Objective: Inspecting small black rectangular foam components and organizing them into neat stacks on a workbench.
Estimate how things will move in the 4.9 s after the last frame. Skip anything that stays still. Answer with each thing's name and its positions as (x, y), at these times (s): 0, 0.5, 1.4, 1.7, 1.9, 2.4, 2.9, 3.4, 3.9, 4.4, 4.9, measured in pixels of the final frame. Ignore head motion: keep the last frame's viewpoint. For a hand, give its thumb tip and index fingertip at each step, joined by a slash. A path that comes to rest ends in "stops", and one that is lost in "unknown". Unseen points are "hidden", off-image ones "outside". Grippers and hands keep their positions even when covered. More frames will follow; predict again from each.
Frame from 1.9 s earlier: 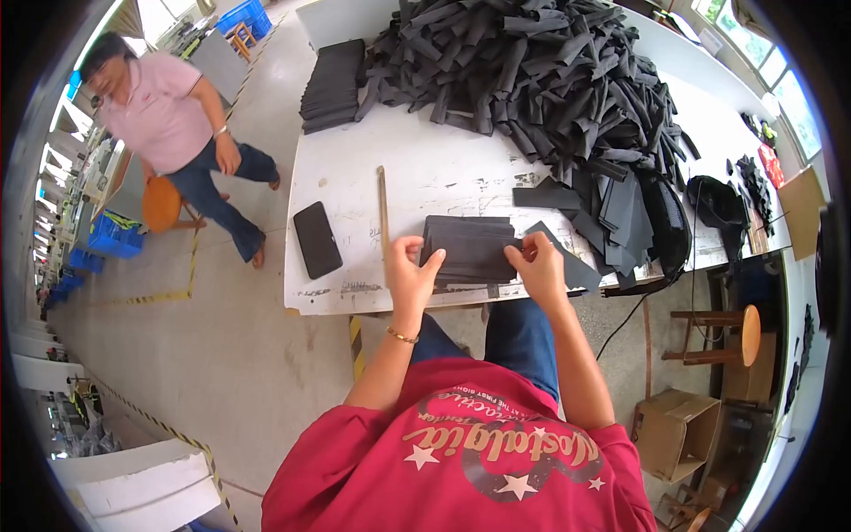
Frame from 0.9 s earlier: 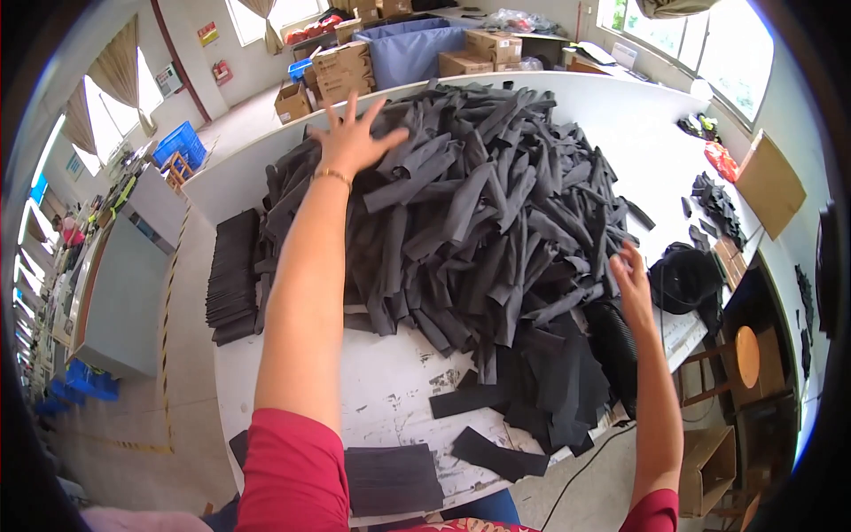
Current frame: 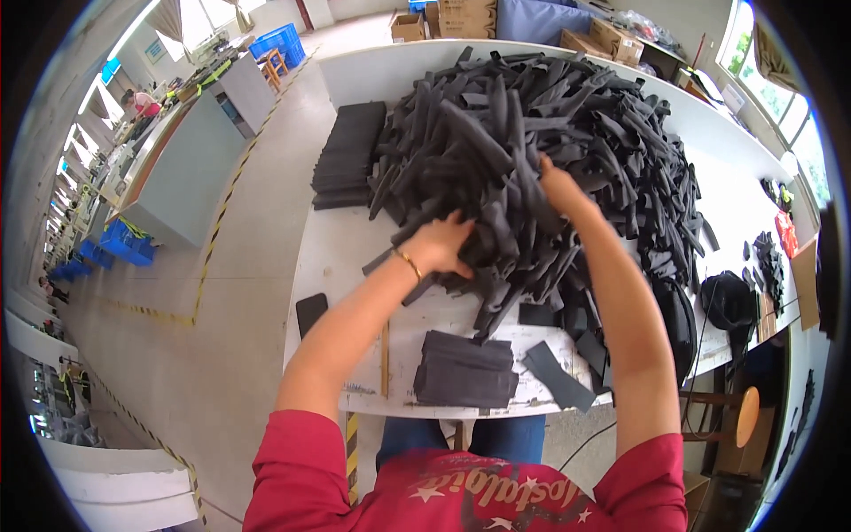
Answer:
black fabric sleeve: hidden hidden (442, 297) (479, 313) (514, 334) (501, 361) (481, 313) (477, 337) (486, 320) (459, 310) (477, 324)
dark rectangular foam insert: (558, 378) (558, 378) (545, 370) (586, 364) (548, 351) (552, 346) (548, 367) (527, 331) (536, 366) (530, 368) (533, 357)
left hand: (467, 276)/(470, 225) (399, 251)/(397, 240) (432, 311)/(428, 302) (459, 318)/(460, 308) (495, 339)/(498, 332) (496, 351)/(494, 347) (514, 354)/(525, 322) (492, 354)/(509, 341) (493, 335)/(502, 331) (469, 312)/(486, 309) (487, 328)/(505, 317)
right hand: (524, 178)/(538, 160) (621, 252)/(623, 251) (539, 379)/(539, 373) (543, 373)/(575, 335) (514, 360)/(540, 340) (534, 347)/(537, 358) (553, 326)/(548, 350) (530, 346)/(546, 314) (519, 375)/(536, 359) (525, 389)/(542, 360) (547, 375)/(546, 358)

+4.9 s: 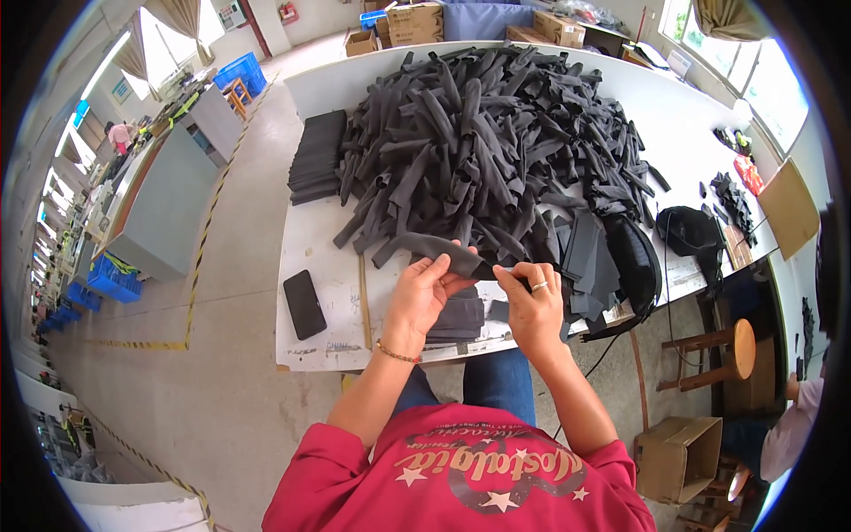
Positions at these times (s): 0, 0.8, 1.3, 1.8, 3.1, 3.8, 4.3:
black fabric sleeve: (436, 250) (407, 245) (410, 254) (422, 261) (424, 265) (415, 259) (421, 272)
dark rectangular foam insert: (489, 271) (472, 288) (468, 287) (485, 291) hidden hidden hidden
left hand: (446, 253)/(461, 245) (451, 249)/(467, 250) (448, 255)/(469, 264) (432, 244)/(453, 241) (437, 259)/(462, 254) (406, 241)/(433, 228) (375, 244)/(389, 237)
right hand: (507, 289)/(499, 268) (475, 309)/(482, 293) (472, 317)/(480, 298) (485, 310)/(492, 302) (479, 300)/(480, 295) (474, 268)/(473, 269) (454, 281)/(460, 283)

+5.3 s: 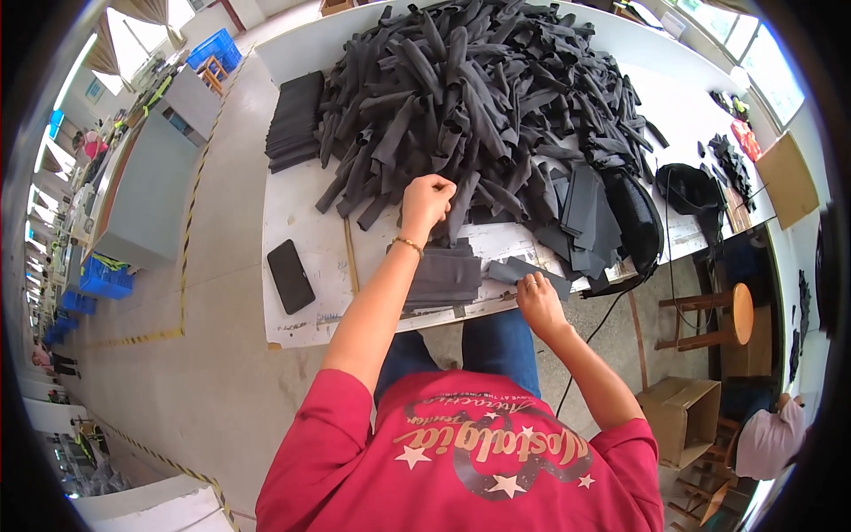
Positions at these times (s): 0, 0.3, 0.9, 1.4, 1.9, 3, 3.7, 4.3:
black fabric sleeve: (459, 206) (467, 191) (404, 186) (437, 211) (388, 203) (403, 211) (414, 207) (381, 220)
dark rectangular foam insert: (536, 275) (535, 251) (514, 238) (493, 243) (480, 242) (466, 251) (464, 236) (450, 258)
left hand: (454, 187)/(451, 190) (470, 180)/(468, 179) (418, 206)/(381, 190) (437, 223)/(452, 207) (398, 201)/(409, 200) (415, 207)/(426, 207) (426, 213)/(431, 205) (437, 217)/(450, 211)
right hand: (524, 295)/(524, 282) (549, 262)/(546, 254) (504, 263)/(523, 256) (479, 229)/(478, 242) (485, 265)/(499, 227) (475, 267)/(483, 244) (480, 250)/(482, 231) (444, 269)/(457, 230)

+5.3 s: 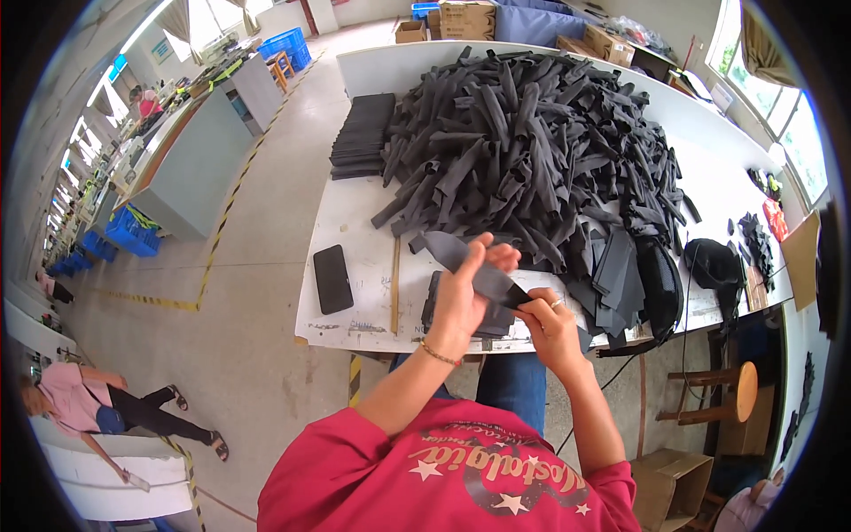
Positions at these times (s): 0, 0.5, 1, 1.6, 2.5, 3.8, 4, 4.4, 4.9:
left hand: (474, 241)/(492, 240) (488, 252)/(508, 250) (484, 257)/(506, 252) (466, 241)/(490, 230) (478, 247)/(497, 239) (444, 238)/(454, 236) (451, 243)/(455, 240) (444, 235)/(461, 235) (450, 241)/(471, 229)
right hand: (519, 316)/(525, 310) (518, 306)/(524, 304) (517, 306)/(521, 303) (550, 287)/(550, 285) (519, 286)/(492, 279) (476, 296)/(482, 281) (472, 302)/(474, 294) (485, 295)/(491, 287) (500, 280)/(500, 273)

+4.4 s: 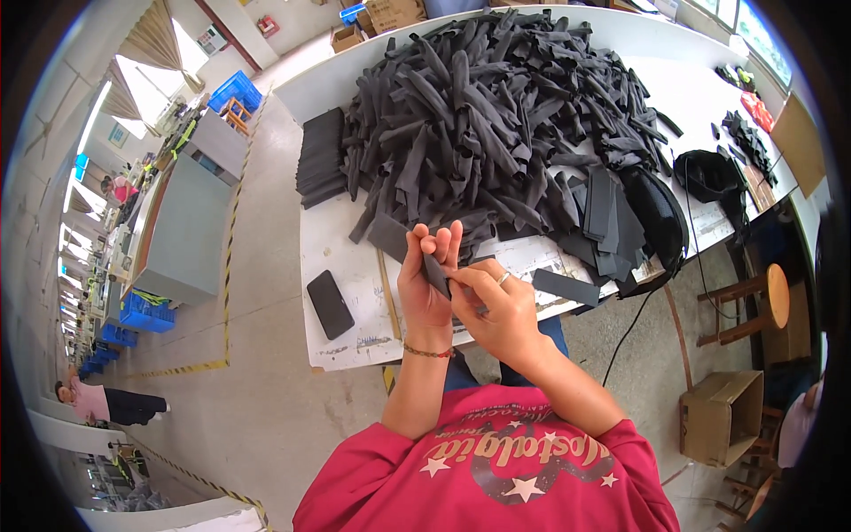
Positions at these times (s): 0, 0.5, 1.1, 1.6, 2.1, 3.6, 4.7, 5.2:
black fabric sleeve: (415, 254) (401, 261) (390, 282) (421, 306) (423, 298) stops
black fabric sleeve: hidden hidden hidden (452, 242) (452, 242) (427, 229) (427, 232) (421, 244)
dark rectangular foam insert: (565, 286) (565, 286) (565, 286) (565, 286) (539, 282) (498, 263) (490, 274) (491, 268)
left hand: (403, 237)/(417, 232) (406, 242)/(425, 223) (383, 254)/(394, 245) (424, 284)/(427, 280) (416, 251)/(411, 246) (425, 216)/(430, 219) (477, 234)/(498, 232) (462, 237)/(483, 229)
right hand: (457, 285)/(458, 276) (470, 265)/(470, 257) (490, 269)/(489, 263) (505, 290)/(504, 289) (539, 269)/(546, 266) (504, 279)/(511, 247) (488, 281)/(494, 261) (504, 287)/(510, 271)

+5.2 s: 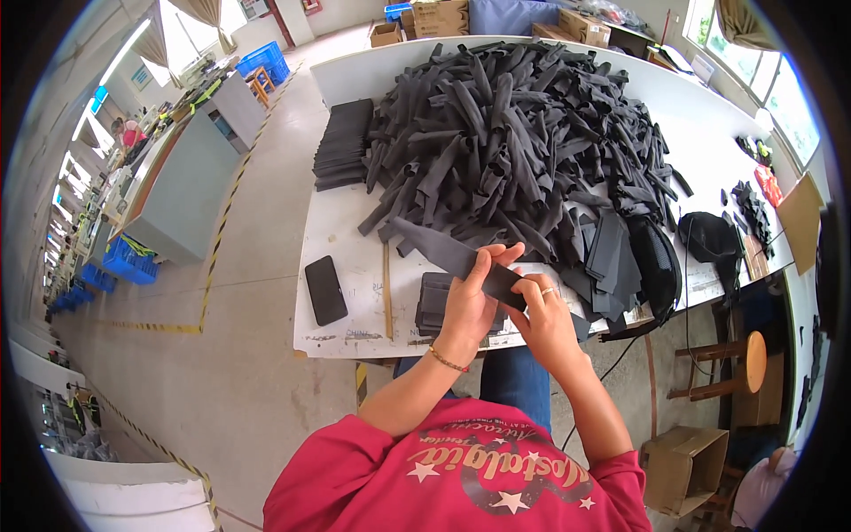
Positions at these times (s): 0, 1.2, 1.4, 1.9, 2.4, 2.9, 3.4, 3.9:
black fabric sleeve: (441, 249) (460, 274) (450, 269) (456, 269) (456, 267) (464, 268) stops
left hand: (481, 250)/(501, 246) (446, 243)/(465, 235) (436, 228)/(455, 233) (451, 241)/(473, 237) (447, 239)/(470, 235) (438, 222)/(461, 222) (427, 220)/(443, 205) (442, 224)/(467, 224)
right hand: (510, 305)/(519, 291) (499, 311)/(506, 305) (500, 315)/(508, 312) (502, 309)/(509, 305) (500, 308)/(505, 303) (501, 309)/(510, 308) stops

